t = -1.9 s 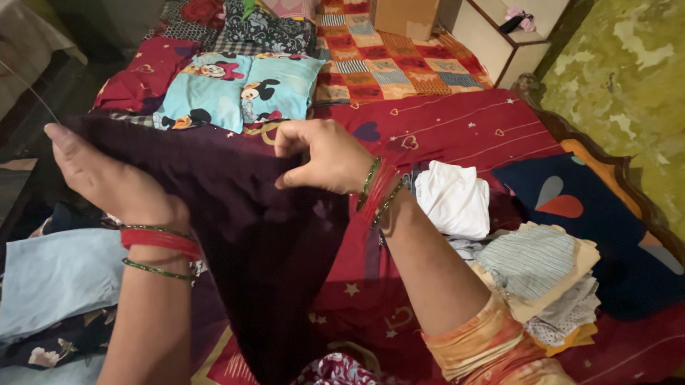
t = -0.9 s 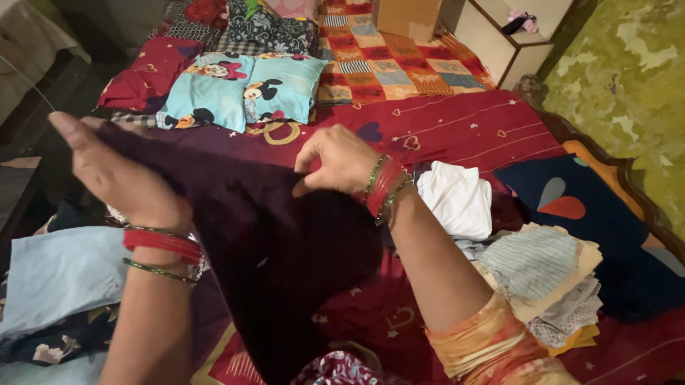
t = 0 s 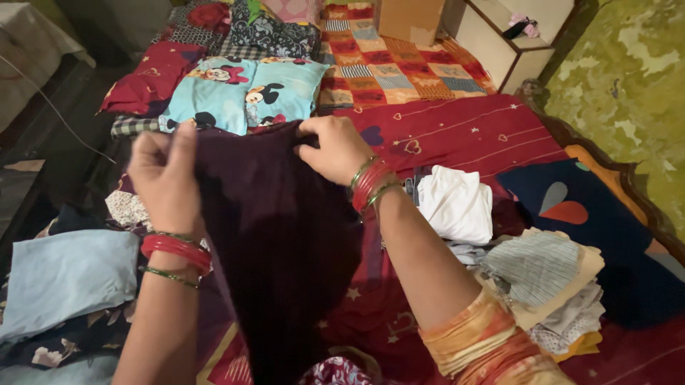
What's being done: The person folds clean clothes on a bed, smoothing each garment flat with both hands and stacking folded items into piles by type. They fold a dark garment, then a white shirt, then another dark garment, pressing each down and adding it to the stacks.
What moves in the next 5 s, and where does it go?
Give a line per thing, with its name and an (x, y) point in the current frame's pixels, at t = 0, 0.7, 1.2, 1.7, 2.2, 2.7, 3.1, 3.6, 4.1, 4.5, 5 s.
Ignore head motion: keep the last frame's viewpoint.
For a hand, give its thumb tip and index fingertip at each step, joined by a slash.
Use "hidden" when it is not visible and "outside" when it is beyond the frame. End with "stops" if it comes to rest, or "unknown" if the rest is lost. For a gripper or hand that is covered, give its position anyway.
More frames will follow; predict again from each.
dark purple garment: (276, 230) (275, 238) (274, 251) (262, 241) (262, 244) (269, 245) (271, 238) (277, 226) (280, 190) (276, 160) (291, 207)
left hand: (185, 127)/(174, 153) (258, 183)/(252, 194) (267, 195)/(242, 192) (252, 187)/(216, 191) (263, 189)/(265, 170) (260, 166)/(262, 145) (260, 162)/(246, 134) (253, 153)/(232, 146) (248, 191)/(236, 189) (197, 162)/(197, 154) (247, 159)/(201, 138)
right hand: (298, 148)/(299, 134) (296, 155)/(270, 127) (289, 151)/(280, 146) (300, 151)/(296, 139) (303, 183)/(307, 164) (271, 170)/(271, 135) (277, 146)/(264, 134) (281, 141)/(266, 112) (306, 76)/(277, 48) (338, 60)/(323, 12) (302, 77)/(268, 50)

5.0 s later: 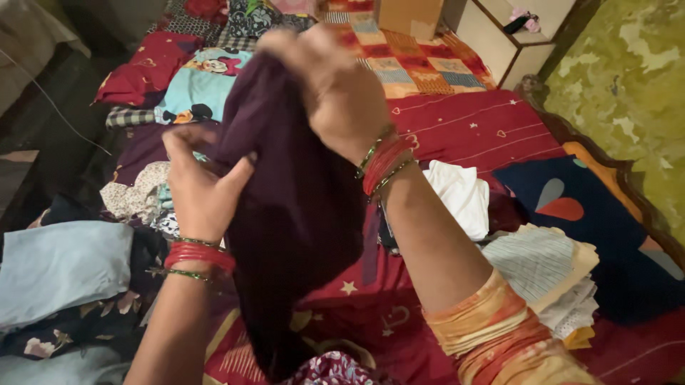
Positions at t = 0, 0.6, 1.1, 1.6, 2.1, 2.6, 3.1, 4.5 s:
dark purple garment: (291, 203) (262, 213) (285, 245) (244, 151) (295, 259) (276, 217) (281, 259) (272, 293)
left hand: (246, 153)/(198, 129) (174, 128)/(165, 115) (242, 181)/(229, 160) (227, 81)/(209, 52) (266, 297)/(280, 259) (261, 219)/(249, 197) (283, 329)/(266, 319) (271, 357)/(259, 347)
right hand: (304, 68)/(269, 39) (271, 149)/(267, 105) (307, 199)/(285, 156) (319, 79)/(319, 50) (321, 252)/(307, 241) (312, 206)/(304, 191) (316, 305)/(310, 304) (310, 333)/(309, 319)

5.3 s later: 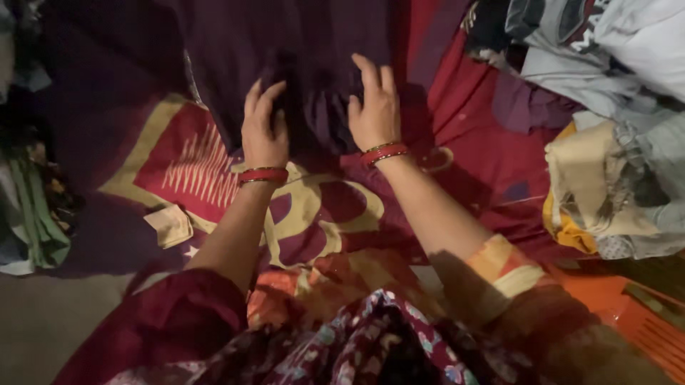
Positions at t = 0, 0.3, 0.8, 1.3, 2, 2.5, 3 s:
dark purple garment: (300, 64) (294, 64) (299, 71) (299, 70) (299, 103) (297, 89) (293, 98)
left hand: (277, 125)/(277, 95) (276, 130)/(272, 83) (309, 166)/(301, 111) (293, 158)/(292, 125) (299, 180)/(308, 145) (286, 103)/(278, 57) (248, 45)/(204, 16)
right hand: (354, 104)/(356, 60) (361, 108)/(351, 63) (337, 162)/(317, 114) (376, 148)/(358, 127) (330, 181)/(321, 154) (300, 98)/(299, 70) (287, 34)/outside

